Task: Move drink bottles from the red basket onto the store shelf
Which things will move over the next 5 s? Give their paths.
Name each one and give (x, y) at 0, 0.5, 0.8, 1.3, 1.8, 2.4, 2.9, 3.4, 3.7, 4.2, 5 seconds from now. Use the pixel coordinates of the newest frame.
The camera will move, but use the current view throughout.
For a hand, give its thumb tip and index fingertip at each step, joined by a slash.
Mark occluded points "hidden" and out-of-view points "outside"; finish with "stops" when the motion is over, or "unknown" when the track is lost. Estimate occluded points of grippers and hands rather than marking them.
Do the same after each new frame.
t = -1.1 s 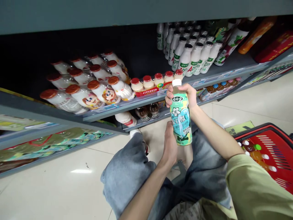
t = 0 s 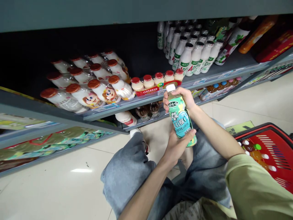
green-label juice bottle with white cap: (181, 118) (177, 119) (177, 120) (177, 120) (178, 121) (187, 125) (185, 118) (180, 116) (180, 118) stops
left hand: (195, 130)/(188, 124) (194, 133)/(187, 127) (195, 132)/(187, 129) (194, 132)/(187, 126) (194, 138)/(190, 132) (200, 145)/(197, 136) (197, 134)/(193, 127) (189, 131)/(182, 125) (186, 133)/(177, 125) (187, 134)/(174, 124) (189, 134)/(176, 124)
right hand: (172, 93)/(168, 96) (164, 100)/(164, 102) (162, 103)/(165, 106) (162, 103)/(165, 106) (162, 100)/(164, 104) (172, 89)/(178, 95) (173, 90)/(178, 95) (171, 89)/(176, 93) (172, 90)/(179, 94) (176, 85)/(182, 92) (177, 92)/(183, 94)

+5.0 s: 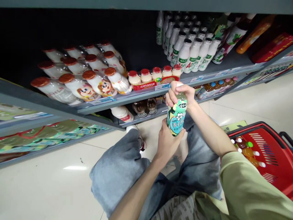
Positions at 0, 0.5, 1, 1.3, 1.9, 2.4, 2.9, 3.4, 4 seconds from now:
left hand: (184, 129)/(172, 120) (183, 130)/(174, 122) (180, 131)/(175, 124) (181, 132)/(176, 124) (185, 135)/(183, 129) (186, 133)/(181, 128) (185, 133)/(180, 129) (184, 134)/(180, 129) (181, 126)/(185, 129)
right hand: (174, 86)/(179, 89) (172, 88)/(177, 90) (166, 88)/(170, 92) (167, 87)/(169, 91) (169, 88)/(169, 87) (170, 88)/(171, 87) (169, 89)/(170, 87) (173, 88)/(175, 86) (174, 86)/(171, 84)

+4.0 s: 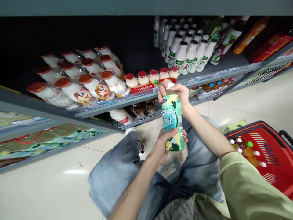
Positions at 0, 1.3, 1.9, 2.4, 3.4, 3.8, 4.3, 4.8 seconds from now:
green-label juice bottle with white cap: (173, 120) (177, 127) (180, 127) (170, 123) (193, 120) (184, 113) (186, 108) (206, 111)
left hand: (178, 128)/(183, 131) (176, 142)/(189, 134) (179, 141)/(191, 132) (171, 131)/(181, 128) (200, 137)/(192, 123) (192, 129)/(182, 119) (184, 123)/(177, 112) (193, 124)/(191, 111)
right hand: (171, 88)/(169, 86) (171, 92)/(172, 89) (175, 91)/(176, 89) (158, 93)/(157, 94) (200, 92)/(200, 87) (182, 88)/(182, 85) (181, 115)/(185, 107) (194, 120)/(198, 114)

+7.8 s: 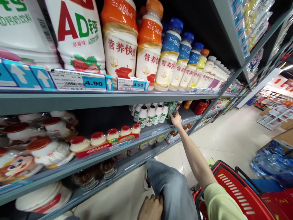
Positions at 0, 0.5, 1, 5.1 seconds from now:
right hand: (169, 113)/(173, 112) (169, 113)/(173, 113) (170, 113)/(172, 113) (240, 215)/(235, 208)

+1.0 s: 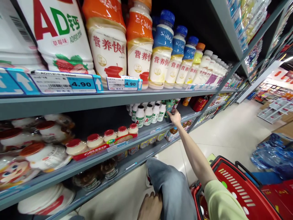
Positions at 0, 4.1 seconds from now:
right hand: (168, 112)/(171, 112) (239, 210)/(234, 204)

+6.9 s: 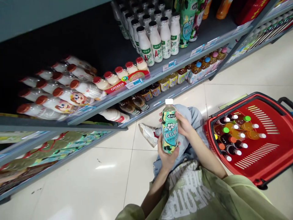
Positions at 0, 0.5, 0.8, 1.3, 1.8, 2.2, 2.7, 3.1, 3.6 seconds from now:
green-label juice bottle with white cap: (169, 128) (174, 132) (172, 131) stops
left hand: (177, 147)/(163, 133) (177, 152)/(165, 136) (172, 152)/(164, 135) (167, 151)/(163, 136) stops
right hand: (175, 112)/(166, 108) (181, 119)/(171, 115) (179, 110)/(169, 111) (176, 114)/(167, 109) stops

